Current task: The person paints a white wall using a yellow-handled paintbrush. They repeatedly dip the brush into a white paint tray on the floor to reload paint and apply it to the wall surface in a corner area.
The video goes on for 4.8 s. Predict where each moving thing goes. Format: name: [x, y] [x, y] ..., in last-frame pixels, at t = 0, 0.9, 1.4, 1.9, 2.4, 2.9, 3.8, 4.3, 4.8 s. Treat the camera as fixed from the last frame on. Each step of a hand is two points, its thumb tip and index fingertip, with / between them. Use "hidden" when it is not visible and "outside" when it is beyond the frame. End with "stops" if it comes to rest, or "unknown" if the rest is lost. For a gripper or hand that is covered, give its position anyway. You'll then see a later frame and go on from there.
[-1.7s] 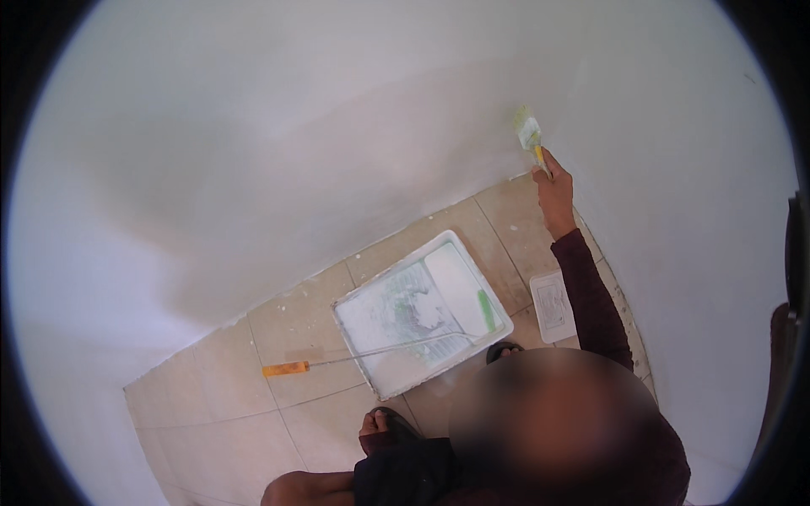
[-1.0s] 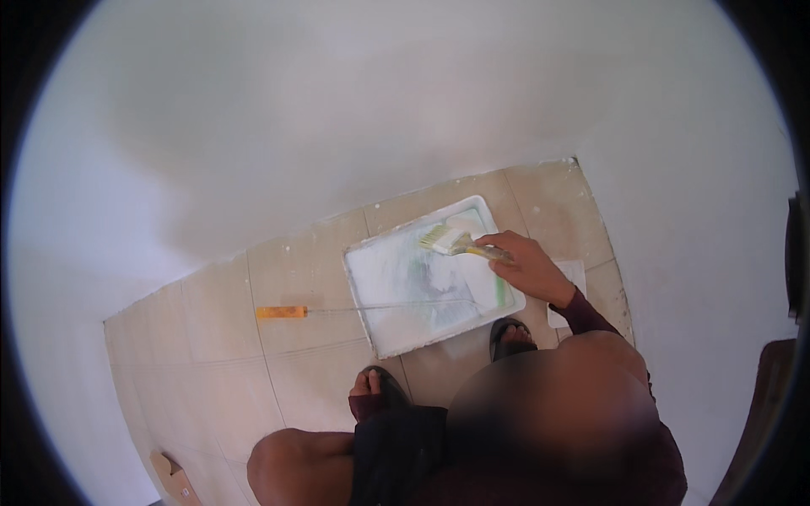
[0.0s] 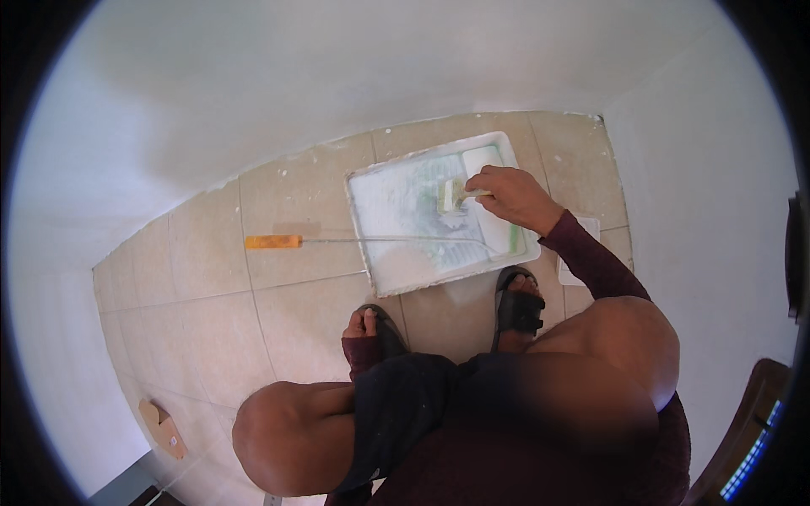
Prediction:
yellow-handled paintbrush: [466, 194] [494, 209] [595, 155] [572, 121] [581, 124] [573, 120] [532, 117] [565, 109] [513, 109]
left hand: [377, 313]/[372, 310] [363, 310]/[366, 319] [353, 311]/[353, 320] stops
right hand: [483, 200]/[475, 191] [528, 226]/[513, 221] [586, 179]/[585, 171] [566, 139]/[572, 131] [571, 138]/[579, 132] [579, 144]/[581, 129] [539, 147]/[540, 127] [554, 130]/[565, 119] [520, 144]/[525, 121]

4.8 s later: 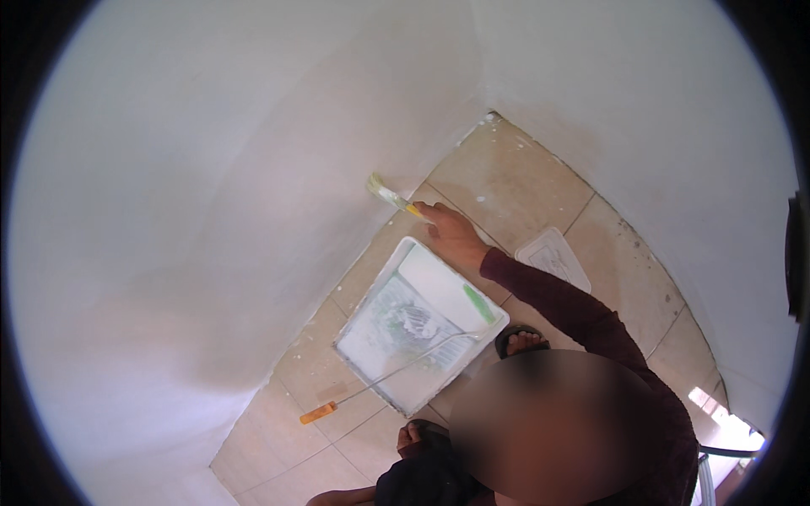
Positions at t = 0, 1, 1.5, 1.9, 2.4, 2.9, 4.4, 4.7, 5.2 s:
yellow-handled paintbrush: [401, 204] [384, 222] [497, 122] [396, 216] [418, 328] [454, 329] [397, 322] [408, 314] [415, 317]
left hand: [410, 424]/[416, 428] [410, 423]/[417, 427] [412, 422]/[418, 426] [412, 422]/[417, 424] [414, 422]/[418, 423] [425, 416]/[427, 417] [419, 413]/[421, 411] [415, 405]/[417, 404] [410, 408]/[412, 406]
right hand: [431, 227]/[420, 202] [419, 241]/[401, 217] [502, 145]/[505, 125] [420, 241]/[410, 215] [438, 353]/[423, 332] [471, 294]/[459, 312] [398, 332]/[397, 318] [405, 327]/[406, 313] [413, 325]/[414, 310]

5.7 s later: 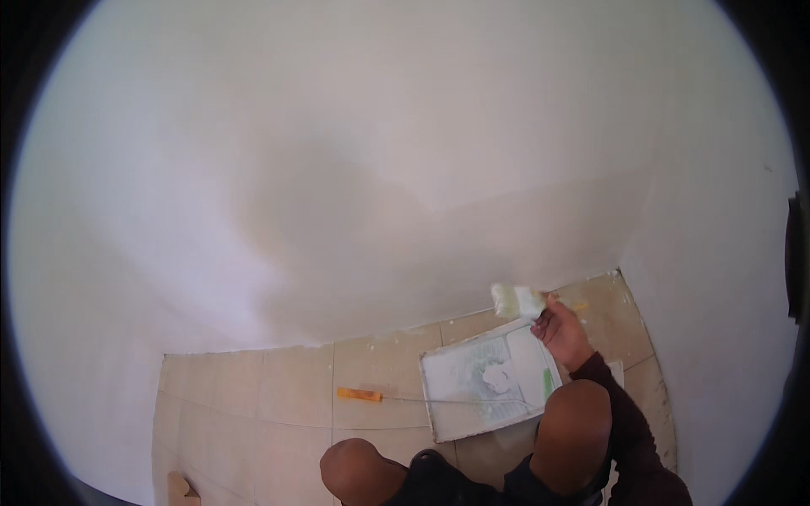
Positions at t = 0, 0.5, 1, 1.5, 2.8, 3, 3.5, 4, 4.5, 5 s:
yellow-handled paintbrush: [538, 302] [558, 60] [560, 223] [545, 205] [585, 200] [542, 201] [552, 195] [450, 219] [548, 202] [443, 231]
left hand: [400, 439]/[406, 438] [412, 491]/[428, 463] [498, 497]/[506, 482] [487, 498]/[492, 483] [470, 498]/[482, 479] [477, 498]/[486, 478] [477, 499]/[487, 478] [481, 497]/[491, 478] stops
right hand: [548, 299]/[538, 297] [585, 63]/[567, 59] [574, 224]/[568, 220] [548, 209]/[555, 197] [578, 202]/[582, 192] [535, 207]/[537, 190] [547, 198]/[549, 188] [455, 230]/[449, 214] [532, 205]/[534, 190] [441, 236]/[436, 222]

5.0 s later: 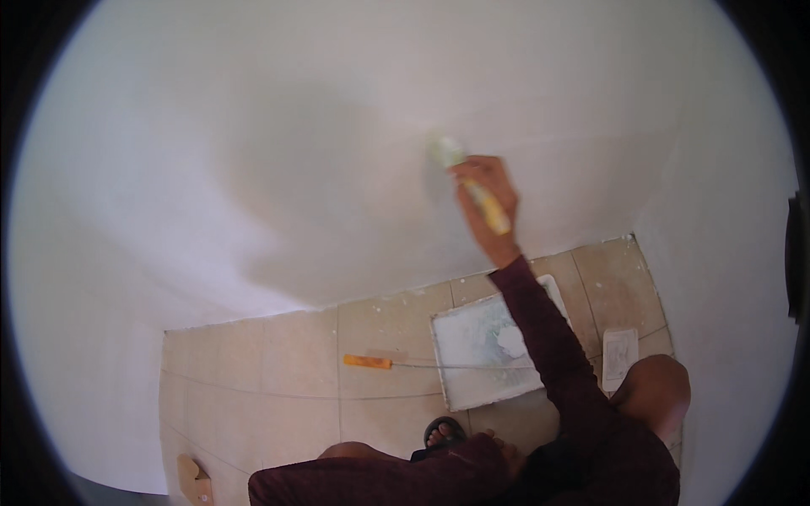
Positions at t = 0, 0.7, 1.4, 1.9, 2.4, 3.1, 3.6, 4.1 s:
yellow-handled paintbrush: [466, 181] [429, 200] [519, 177] [512, 178] [562, 171] [597, 172] [509, 185] [532, 181]
left hand: [501, 475]/[514, 458] [502, 483]/[511, 460] [503, 483]/[513, 456] [493, 471]/[500, 453] [498, 471]/[503, 447] stops
right hand: [463, 187]/[458, 171] [435, 206]/[424, 194] [514, 188]/[509, 171] [505, 184]/[506, 171] [560, 184]/[555, 169] [584, 177]/[588, 165] [506, 190]/[506, 179] [528, 185]/[529, 171]

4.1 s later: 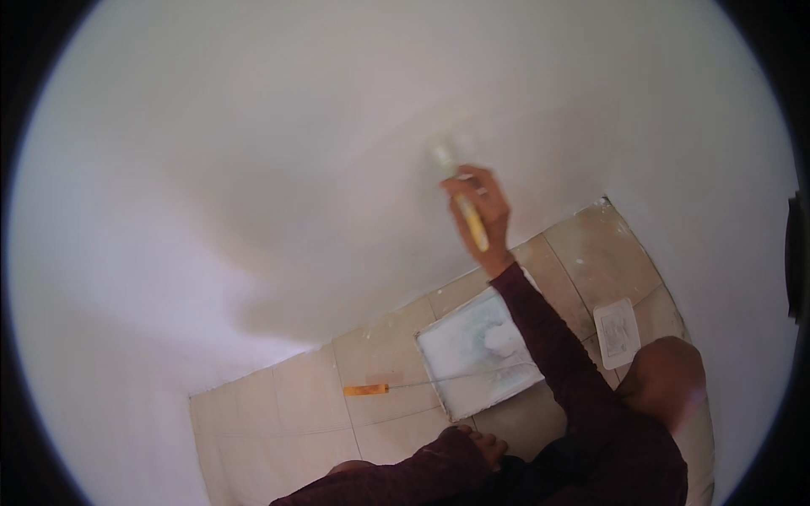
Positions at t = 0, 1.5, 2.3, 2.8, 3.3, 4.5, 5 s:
yellow-handled paintbrush: [458, 188] [583, 126] [579, 99] [487, 154] [595, 107] [612, 117] [473, 189]
left hand: [495, 473]/[499, 447] [485, 456]/[486, 437] [486, 449]/[486, 429] [486, 449]/[486, 429] [486, 448]/[487, 429] [487, 444]/[489, 425] [492, 442]/[492, 421]
right hand: [457, 194]/[450, 180] [570, 130]/[573, 121] [574, 100]/[577, 93] [487, 158]/[484, 147] [592, 106]/[594, 100] [598, 119]/[602, 109] [485, 194]/[479, 183]

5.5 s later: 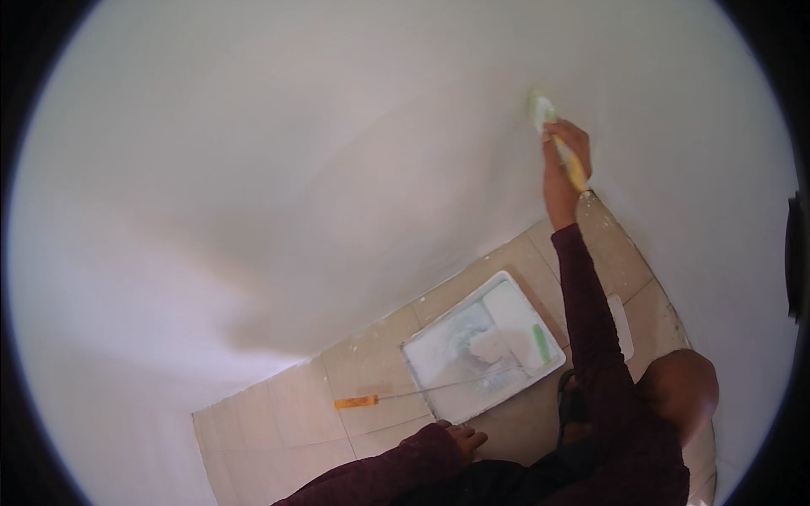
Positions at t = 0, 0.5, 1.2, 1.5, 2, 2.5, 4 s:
yellow-handled paintbrush: [556, 137] [347, 256] [566, 114] [585, 111] [374, 343] [496, 323] [357, 240]
left hand: [477, 461]/[480, 438] [481, 466]/[484, 442] [474, 457]/[474, 437] [474, 456]/[474, 435] [448, 460]/[455, 438] [427, 437]/[430, 432] [445, 430]/[442, 423]
right hand: [542, 141]/[544, 128] [358, 265]/[340, 260] [566, 118]/[564, 109] [578, 118]/[578, 107] [388, 351]/[375, 349] [497, 336]/[492, 326] [376, 242]/[340, 250]

